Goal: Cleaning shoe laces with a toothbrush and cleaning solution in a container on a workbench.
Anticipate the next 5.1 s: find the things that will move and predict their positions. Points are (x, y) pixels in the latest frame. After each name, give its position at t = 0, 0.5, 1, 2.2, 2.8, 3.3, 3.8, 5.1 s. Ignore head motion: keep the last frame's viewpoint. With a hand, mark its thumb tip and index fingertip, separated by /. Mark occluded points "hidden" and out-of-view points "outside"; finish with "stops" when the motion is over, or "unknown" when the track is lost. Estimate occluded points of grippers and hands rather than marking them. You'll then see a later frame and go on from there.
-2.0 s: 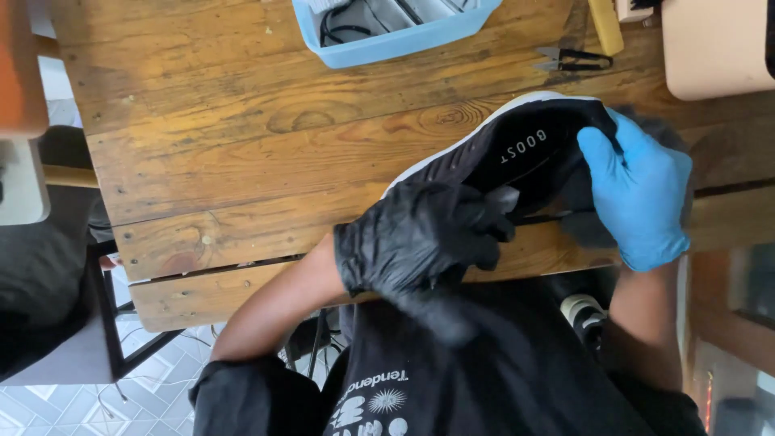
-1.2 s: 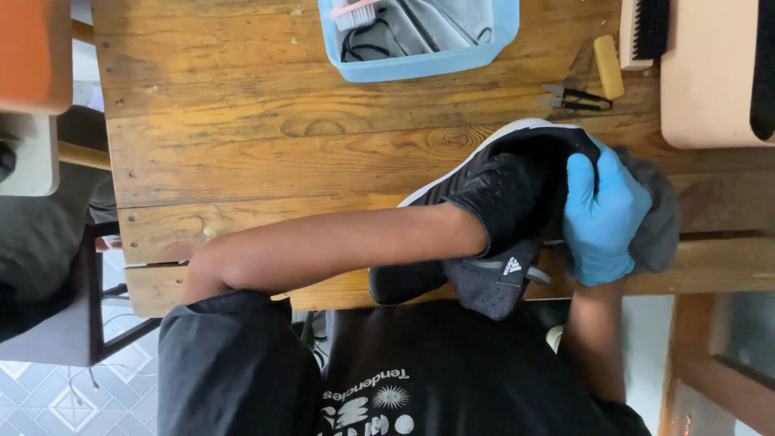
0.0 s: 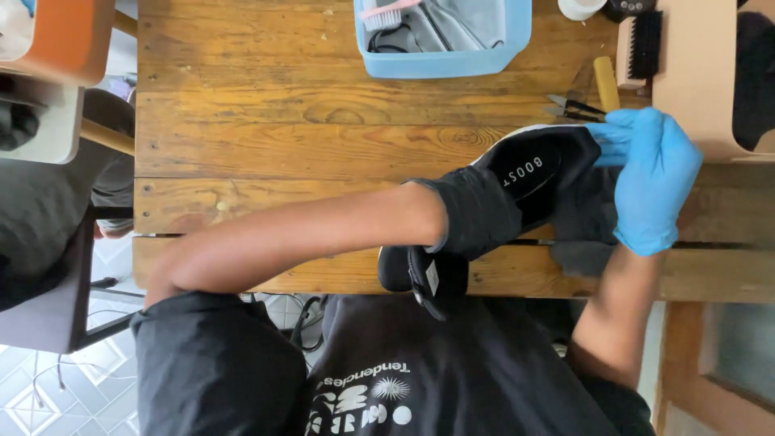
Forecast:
black sneaker with white sole: (496, 194) (486, 199) (485, 199) (465, 197) (457, 186) (442, 173) (455, 183) (478, 189)
left hand: (484, 223)/(494, 225) (536, 87)/(521, 87) (520, 161)/(514, 126) (400, 172)/(408, 103) (339, 64)/(405, 68) (345, 47)/(391, 55) (380, 77)/(404, 73) (432, 154)/(438, 131)
right hand: (646, 109)/(613, 118) (567, 139)/(574, 105) (599, 132)/(576, 111) (553, 210)/(558, 187) (387, 161)/(380, 117) (314, 119)/(306, 88) (366, 162)/(345, 128) (487, 240)/(536, 185)

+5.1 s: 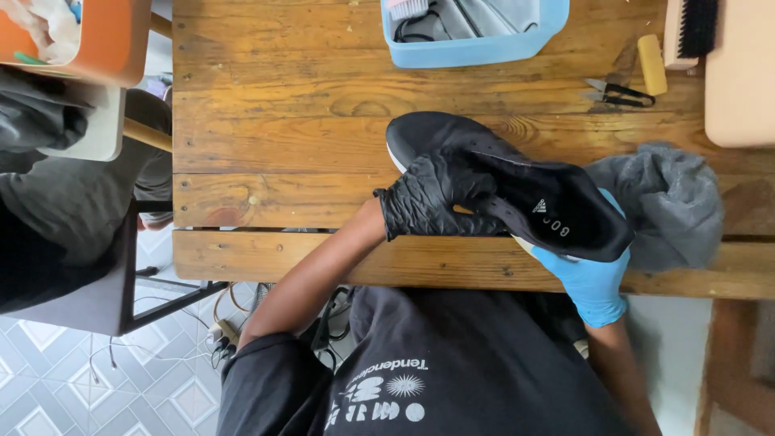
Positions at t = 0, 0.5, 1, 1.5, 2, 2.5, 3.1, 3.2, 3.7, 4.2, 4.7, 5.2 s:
black sneaker with white sole: (509, 188) (519, 183) (533, 139) (543, 150) (527, 168) (531, 171) (350, 122) (321, 131) (306, 125) stops
light blue plastic container: (472, 28) (472, 28) (472, 28) (472, 28) (472, 28) (472, 28) (472, 28) (472, 28) (501, 33) (545, 119) (548, 110) (548, 110)
black shoelace: (415, 28) (415, 28) (415, 28) (415, 28) (415, 28) (415, 28) (415, 28) (415, 28) (415, 28) (415, 28) (415, 28) (500, 139)
left hand: (461, 153)/(467, 129) (463, 129)/(464, 94) (455, 187)/(433, 120) (444, 148)/(439, 100) (489, 167)/(461, 79) (494, 150)/(470, 74) (278, 68)/(312, 57) (267, 62)/(300, 54) (259, 54)/(274, 71) (476, 125)/(463, 94) (503, 126)/(487, 109) (496, 136)/(489, 120)
right hand: (517, 239)/(571, 182) (539, 229)/(588, 200) (625, 194)/(649, 145) (667, 199)/(721, 124) (531, 197)/(566, 124) (564, 169)/(573, 137) (556, 124)/(547, 87) (524, 95)/(526, 56) (523, 102)/(512, 85) (575, 160)/(579, 169) (543, 104)/(557, 111) (541, 95)/(564, 108)

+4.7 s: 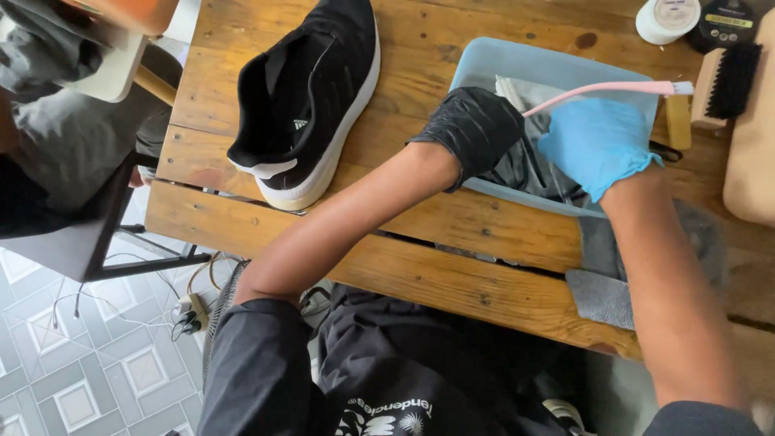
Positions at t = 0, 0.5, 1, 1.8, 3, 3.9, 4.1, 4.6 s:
black shoelace: (515, 176) (550, 153) (676, 117) (526, 1) hidden (603, 54) (647, 30) (512, 34)
clear toothbrush: hidden (551, 103) (608, 110) (677, 56) (628, 94) (641, 53) (736, 5) (677, 56)
left hand: (507, 145)/(495, 124) (500, 155)/(496, 138) (595, 82)/(596, 78) outside/(632, 14) (628, 6)/(626, 52) (630, 74)/(618, 94) (657, 24)/(626, 72) (627, 65)/(660, 25)
right hand: (554, 133)/(567, 143) (553, 121)/(574, 140) (618, 119)/(606, 110) (714, 81)/(690, 41) (671, 78)/(675, 76) (645, 67)/(669, 60) (717, 18)/(743, 45) (698, 92)/(710, 58)

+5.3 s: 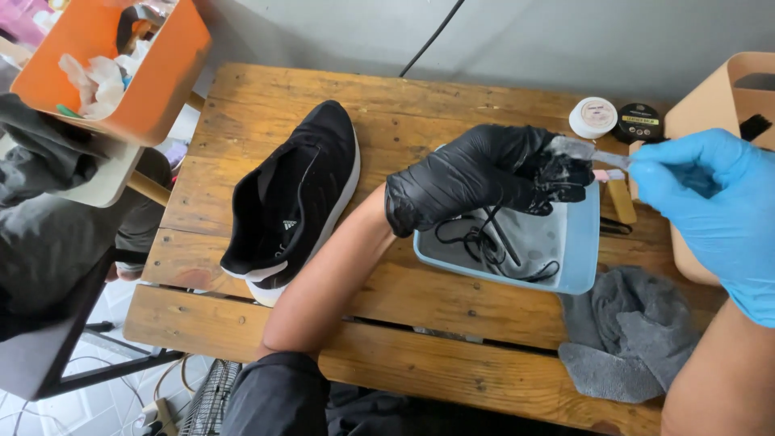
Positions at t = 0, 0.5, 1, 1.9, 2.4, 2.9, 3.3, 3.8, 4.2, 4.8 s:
black shoelace: (487, 230) (484, 232) (487, 231) (486, 233) (491, 249) (486, 228) stops
clear toothbrush: (605, 157) (587, 175) (592, 171) (610, 139) (603, 135) (609, 137) (613, 161) (609, 147) (601, 149) (588, 159)
left hand: (551, 204)/(586, 168) (548, 197)/(576, 150) (547, 202)/(574, 155) (546, 201)/(573, 140) (577, 198)/(601, 139) (571, 152)/(591, 114) (577, 176)/(594, 120) (562, 199)/(585, 148) (560, 177)/(585, 106) (540, 185)/(577, 101)
right hand: (631, 183)/(628, 170) (627, 171)/(630, 160) (632, 169)/(634, 158) (649, 145)/(655, 141) (580, 160)/(591, 160) (623, 159)/(615, 158) (659, 162)/(646, 153) (645, 164)/(637, 159) (636, 159)/(634, 157) (631, 152)/(628, 158)

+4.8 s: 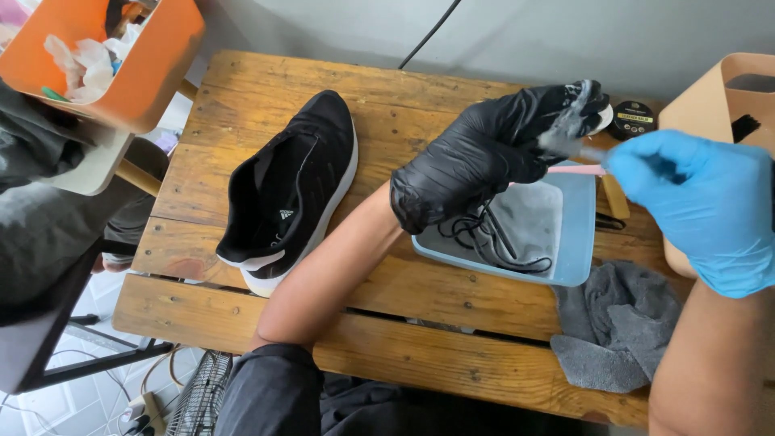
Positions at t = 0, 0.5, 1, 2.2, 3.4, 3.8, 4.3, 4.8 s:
black shoelace: (482, 220) (481, 222) (480, 223) (482, 216) (489, 243) (482, 228) stops
clear toothbrush: (587, 153) (608, 130) (578, 163) (603, 129) (590, 141) (609, 133) (609, 153) (600, 172)
left hand: (542, 176)/(580, 94) (537, 177)/(580, 91) (542, 166)/(583, 85) (539, 178)/(579, 97) (568, 149)/(595, 109) (571, 149)/(589, 85) (569, 187)/(594, 132) (566, 181)/(589, 130)
right hand: (629, 146)/(626, 153) (625, 142)/(625, 158) (621, 143)/(619, 161) (634, 138)/(630, 141) (557, 167)/(572, 168) (628, 156)/(619, 176) (634, 176)/(629, 168) (636, 165)/(631, 162)

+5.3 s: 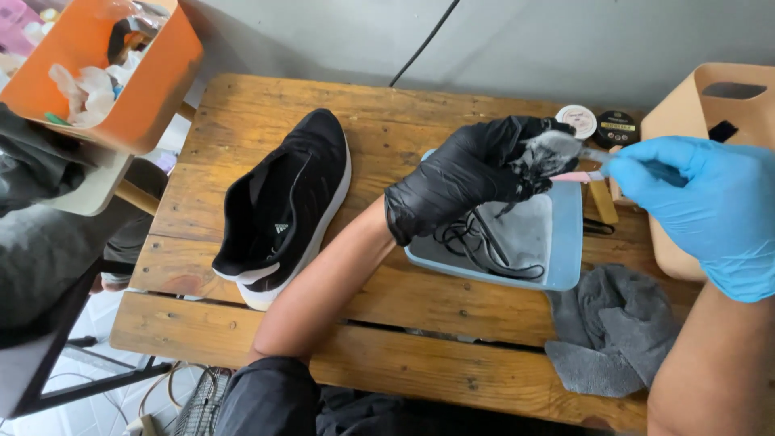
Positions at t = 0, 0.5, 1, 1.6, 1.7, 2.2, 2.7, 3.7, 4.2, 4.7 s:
clear toothbrush: (587, 154) (576, 159) (576, 173) (581, 166) (587, 157) (585, 148) (564, 172) (578, 154) (515, 211) (579, 203)
left hand: (537, 186)/(562, 131) (533, 196)/(560, 139) (540, 195)/(564, 141) (532, 193)/(557, 134) (534, 194)/(558, 135) (532, 187)/(554, 126) (537, 175)/(555, 121) (532, 174)/(553, 121) (525, 153)/(540, 103) (512, 178)/(537, 99)
right hand: (616, 166)/(621, 164) (604, 177)/(608, 163) (617, 169)/(619, 170) (616, 160)/(618, 162) (616, 165)/(620, 164) (612, 165)/(612, 162) (606, 158)/(607, 174) (607, 164)/(610, 169) (553, 231)/(541, 232) (617, 212)/(603, 201)

